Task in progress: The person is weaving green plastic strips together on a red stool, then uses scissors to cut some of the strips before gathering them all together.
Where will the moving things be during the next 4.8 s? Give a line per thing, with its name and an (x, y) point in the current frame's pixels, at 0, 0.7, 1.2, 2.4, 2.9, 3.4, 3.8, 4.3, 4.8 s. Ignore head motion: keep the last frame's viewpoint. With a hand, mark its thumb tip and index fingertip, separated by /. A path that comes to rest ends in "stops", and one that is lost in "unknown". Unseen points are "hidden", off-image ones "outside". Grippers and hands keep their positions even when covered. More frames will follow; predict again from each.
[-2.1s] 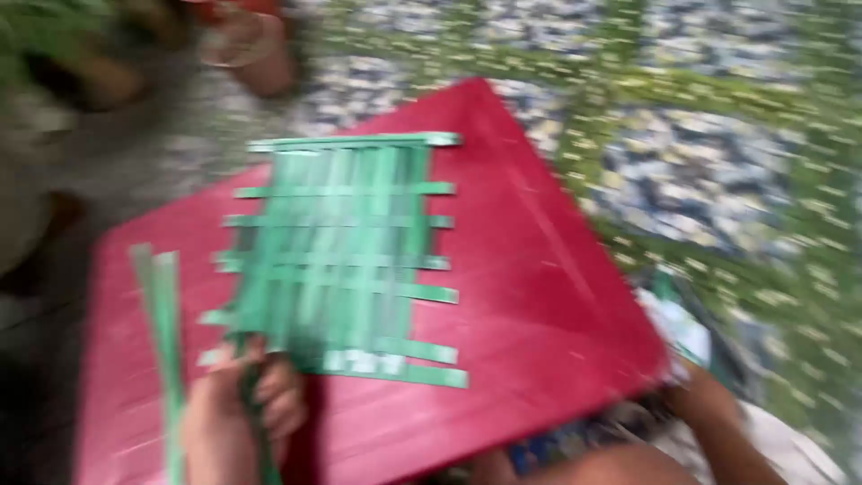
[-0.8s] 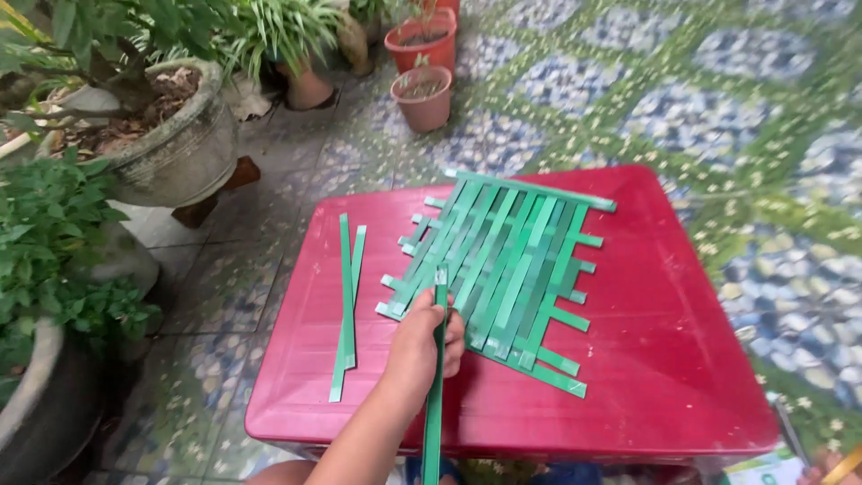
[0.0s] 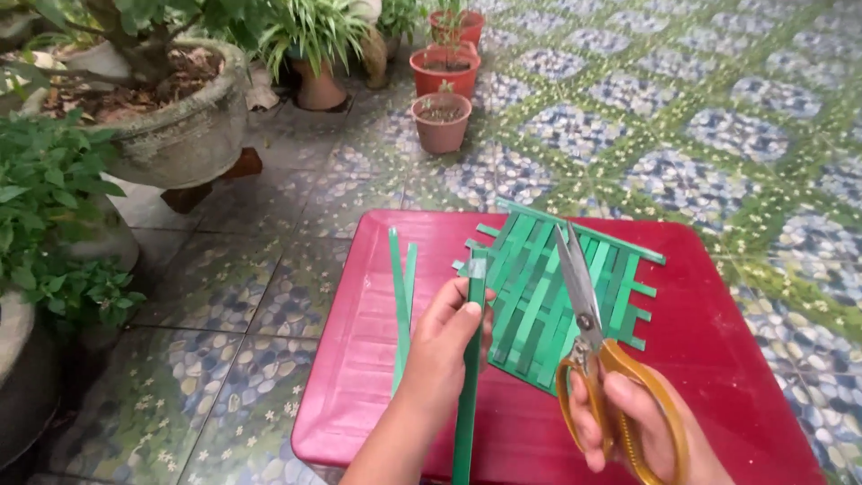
yellow-handled scissors: (590, 345) (581, 378) hidden (565, 361) (605, 341) (607, 340) (607, 335) (612, 334) (619, 334)
green plastic strip: (467, 384) (490, 364) (488, 370) (533, 419) (541, 411) (550, 420) (552, 416) (547, 427) (560, 424)
dark green strip with taped ends: (467, 381) (489, 361) (488, 368) (533, 419) (540, 411) (544, 420) (543, 418) (545, 426) (554, 428)
left hand: (476, 307)/(489, 301) (490, 311)/(499, 299) (495, 313)/(501, 303) (546, 360)/(545, 363) (544, 355)/(535, 352) (534, 338)/(535, 364) (531, 339)/(540, 359) (550, 352)/(534, 356) (545, 346)/(534, 368)
right hand: (603, 374)/(576, 399) (604, 411)/(570, 433) unknown

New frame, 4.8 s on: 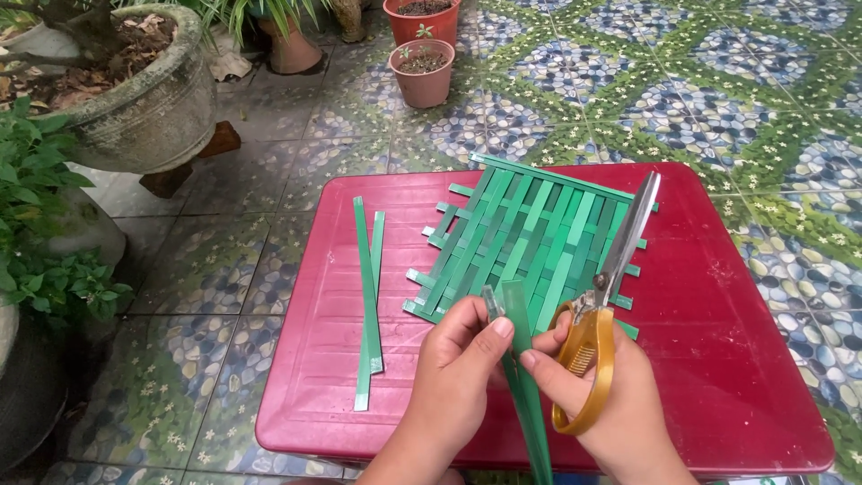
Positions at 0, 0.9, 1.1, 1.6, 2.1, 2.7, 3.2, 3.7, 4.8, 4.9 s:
yellow-handled scissors: (597, 299) (645, 285) (653, 285) (722, 292) (772, 281) (751, 274) (677, 273) (515, 377) (489, 372) (491, 373)
green plastic strip: (528, 404) (564, 381) (572, 382) (597, 372) (615, 305) (624, 298) (498, 322) (439, 352) (435, 290) (437, 291)
dark green strip with taped ends: (521, 408) (529, 389) (535, 394) (592, 371) (585, 305) (618, 288) (498, 316) (436, 350) (432, 288) (434, 289)
left hand: (507, 321)/(497, 345) (475, 296)/(494, 300) (482, 312)/(507, 308) (601, 453)/(574, 423) (563, 414)/(558, 387) (542, 400)/(543, 377) (427, 277)/(415, 297) (420, 280)/(413, 281) (437, 305)/(435, 302) (439, 305)/(438, 302)
right hand: (525, 357)/(548, 341) (555, 337)/(585, 313) (560, 331)/(594, 311) (609, 305)/(646, 303) (649, 282)/(686, 284) (625, 288)/(668, 288) (607, 299)/(619, 318) (514, 422)/(510, 410) (472, 401)/(471, 426) (472, 400)/(475, 430)

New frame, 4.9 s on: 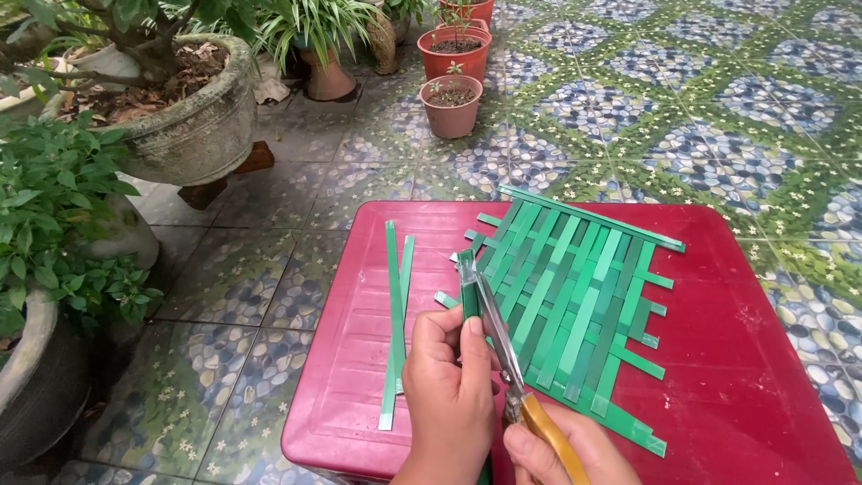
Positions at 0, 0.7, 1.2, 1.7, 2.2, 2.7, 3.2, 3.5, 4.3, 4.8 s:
yellow-handled scissors: (520, 397) (595, 352) (604, 342) (626, 332) (631, 330) (648, 325) (693, 303) (705, 300) (726, 297) (603, 331)
green plastic strip: (473, 313) (516, 330) (522, 395) (521, 400) (514, 402) (506, 432) (446, 379) (449, 366) (360, 351) (363, 344)
dark green strip with taped ends: (470, 310) (526, 325) (538, 389) (569, 394) (584, 390) (598, 391) (629, 373) (635, 374) (660, 376) (565, 405)
left hand: (475, 326)/(473, 323) (515, 341)/(515, 339) (523, 335)/(519, 330) (516, 332)/(527, 330) (509, 325)/(518, 344) (491, 319)/(503, 355) (445, 302)/(465, 280) (445, 284)/(467, 280) (378, 297)/(363, 267) (496, 309)/(512, 302)
right hand: (501, 423)/(502, 455) (576, 381)/(582, 429) (538, 399)/(562, 380) (553, 379)/(580, 380) (563, 371)/(588, 382) (573, 365)/(599, 366) (609, 343)/(636, 344) (618, 341)/(642, 341) (633, 342)/(659, 338) (546, 392)/(573, 384)

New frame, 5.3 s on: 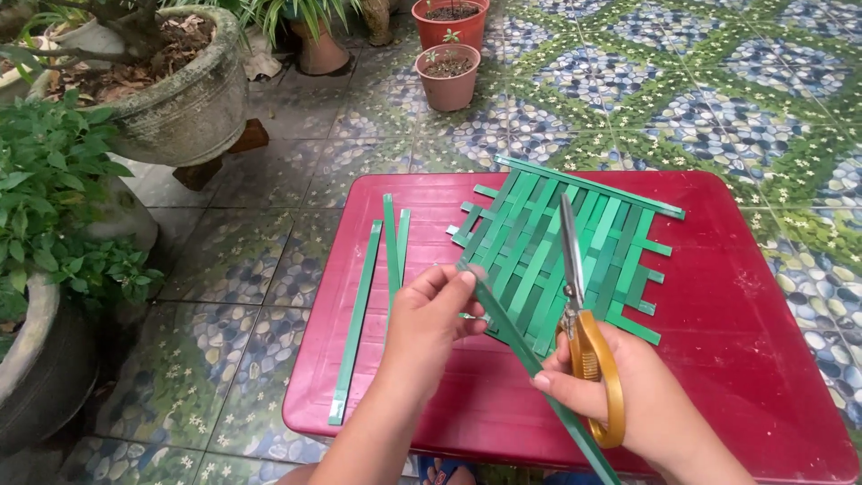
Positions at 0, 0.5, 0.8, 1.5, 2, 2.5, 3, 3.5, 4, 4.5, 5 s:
yellow-handled scissors: (575, 310) (586, 307) (580, 300) (706, 318) (704, 313) (708, 311) stops
dark green strip with taped ends: (539, 375) (551, 370) (539, 361) (442, 335) (435, 359) (435, 359) (421, 350) (396, 296) (386, 244) (380, 280) (444, 258)
left hand: (470, 278)/(482, 281) (519, 310)/(524, 317) (496, 293)/(513, 300) (433, 279)/(435, 282) (380, 316)/(376, 309) (460, 318)/(451, 292) (412, 322)/(419, 287) (390, 300)/(386, 260) (383, 288)/(388, 259) (358, 303)/(354, 276) (410, 283)/(401, 262)
right hand: (534, 378)/(557, 369) (534, 373)/(563, 357) (546, 353)/(563, 351) (699, 347)/(733, 378) (697, 346)/(731, 378) (685, 332)/(723, 339) (604, 347)/(617, 346) (602, 344)/(613, 344) (592, 347)/(597, 345) (594, 347)/(599, 344) (550, 353)/(542, 338)

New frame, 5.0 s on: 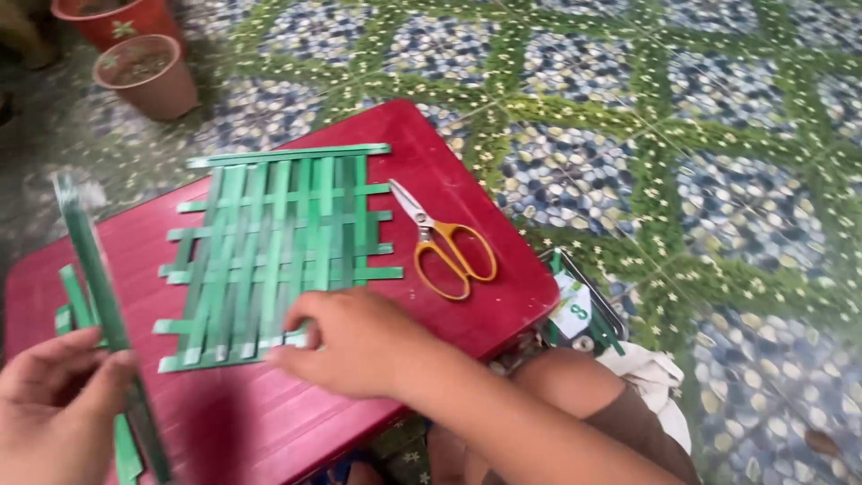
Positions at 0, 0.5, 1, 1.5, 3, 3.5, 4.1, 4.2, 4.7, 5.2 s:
dark green strip with taped ends: (108, 321) (498, 67) (781, 145) hidden hidden hidden hidden hidden hidden hidden
green plastic strip: (269, 357) (269, 357) (269, 357) (269, 357) (328, 357) (274, 376) (135, 383) (74, 362) (0, 411) outside
left hand: (132, 355)/(105, 339) (280, 336)/(272, 321) (263, 331)/(269, 321) (198, 328)/(208, 321) (199, 362)/(180, 340) (193, 365)/(171, 342) (160, 364)/(152, 341) (154, 371)/(179, 332) (121, 371)/(105, 360) (136, 367)/(117, 347)
right hand: (272, 354)/(288, 332) (387, 176)/(346, 180) (778, 185)/(766, 200) (604, 392)/(608, 391) (377, 283)/(377, 262) (422, 346)/(414, 349) (280, 413)/(281, 396) (246, 402)/(250, 389) (294, 337)/(297, 327) (374, 339)/(366, 323)

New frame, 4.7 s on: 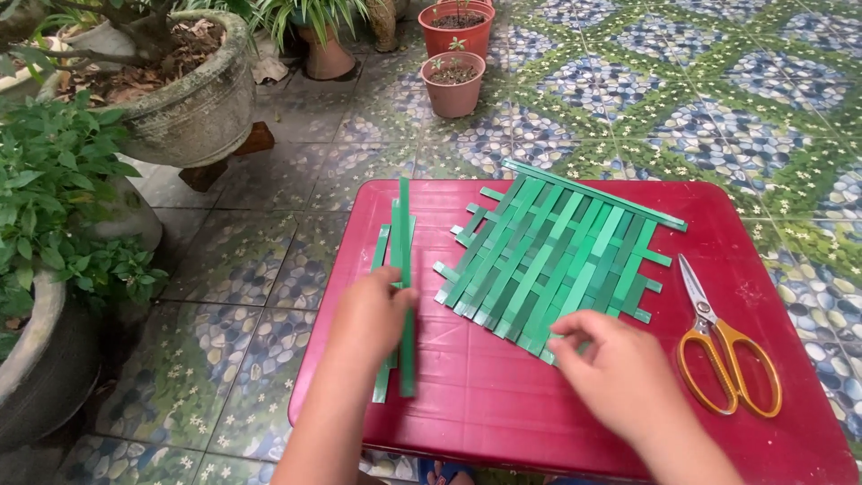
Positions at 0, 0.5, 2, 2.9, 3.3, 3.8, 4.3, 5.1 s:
woven green strip mat: (559, 263) (559, 263) (548, 278) (625, 279) (615, 293) (605, 292) (625, 293) (600, 285)
green plastic strip: (523, 326) (523, 326) (515, 359) (464, 252) (432, 280) stops
green plastic strip: (548, 290) (548, 290) (548, 290) (552, 282) (542, 300) (507, 294) (450, 289) (449, 281)
left hand: (414, 293)/(403, 278) (422, 296)/(413, 275) (466, 307)/(429, 280) (422, 328)/(423, 327) (419, 312)/(397, 331) (512, 367)/(476, 380) (468, 334)/(437, 352) (526, 331)/(500, 354)
right hand: (552, 347)/(549, 340) (608, 392)/(600, 372) (587, 212)/(602, 196) (737, 288)/(770, 285) (724, 292)/(749, 287) (711, 293)/(733, 286) (737, 298)/(755, 289) (707, 291)/(713, 282)

